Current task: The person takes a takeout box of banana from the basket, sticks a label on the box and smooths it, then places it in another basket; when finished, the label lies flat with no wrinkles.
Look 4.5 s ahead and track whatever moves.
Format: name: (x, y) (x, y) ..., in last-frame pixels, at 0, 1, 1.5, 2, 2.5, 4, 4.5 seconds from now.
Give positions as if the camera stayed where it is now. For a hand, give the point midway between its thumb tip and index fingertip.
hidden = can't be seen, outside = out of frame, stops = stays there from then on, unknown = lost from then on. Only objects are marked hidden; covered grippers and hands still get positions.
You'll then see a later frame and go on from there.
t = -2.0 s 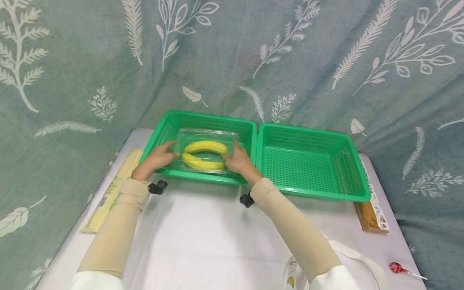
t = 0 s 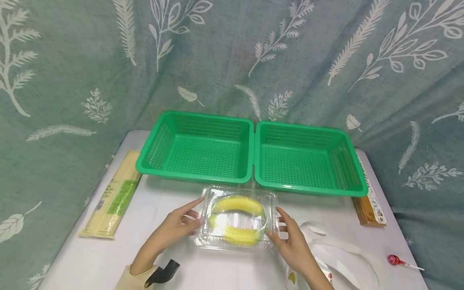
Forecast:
banana label sticker: (320, 275) (320, 275) (318, 280) (314, 284) (315, 286) (281, 254) (284, 260)
white label backing strip: (332, 258) (332, 258) (325, 257) (322, 258) (322, 260) (309, 243) (308, 242)
left hand: (196, 207) (194, 203) (194, 206) (193, 205) (194, 201) (276, 230) (271, 224)
right hand: (263, 218) (297, 233) (307, 269) (306, 266) (309, 280) (284, 249) (285, 254)

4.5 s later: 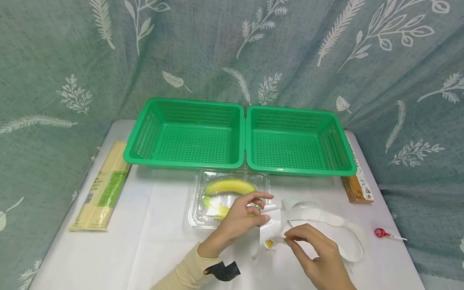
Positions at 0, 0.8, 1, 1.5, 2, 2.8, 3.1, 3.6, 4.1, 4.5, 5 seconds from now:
banana label sticker: (276, 242) (286, 224) (276, 224) (260, 215) (248, 212) (236, 197) stops
white label backing strip: (297, 223) (309, 252) stops
left hand: (263, 208) (277, 222) (266, 211) (249, 205) (235, 208) (225, 193) (223, 192) (223, 194) (228, 198) (232, 210) (232, 214)
right hand: (277, 236) (283, 216) (273, 215) (258, 214) (242, 205) (229, 189) stops

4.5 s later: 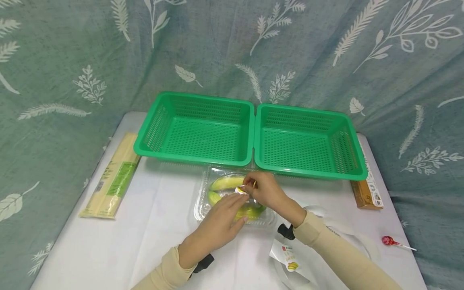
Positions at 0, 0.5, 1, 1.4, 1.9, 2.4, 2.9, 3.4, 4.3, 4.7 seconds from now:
clear plastic box of bananas: (236, 197) (236, 197) (236, 197) (236, 197) (236, 197) (236, 197) (236, 197) (237, 197) (238, 201) (251, 195)
banana label sticker: (242, 193) (242, 193) (243, 193) (243, 193) (239, 193) (242, 192) (242, 191) (243, 194) (242, 200) (257, 195)
left hand: (239, 207) (238, 212) (238, 212) (238, 213) (238, 215) (238, 215) (239, 216) (197, 183) (196, 191) (201, 190)
right hand: (234, 187) (234, 187) (237, 182) (236, 180) (236, 195) (242, 192) (247, 199) (265, 185) (263, 195) (283, 189)

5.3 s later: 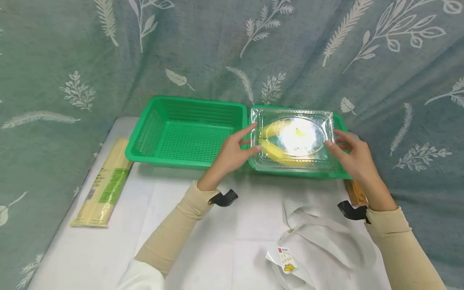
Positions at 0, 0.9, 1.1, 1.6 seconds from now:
left hand: (251, 135) (260, 143) stops
right hand: (322, 135) (305, 145) stops

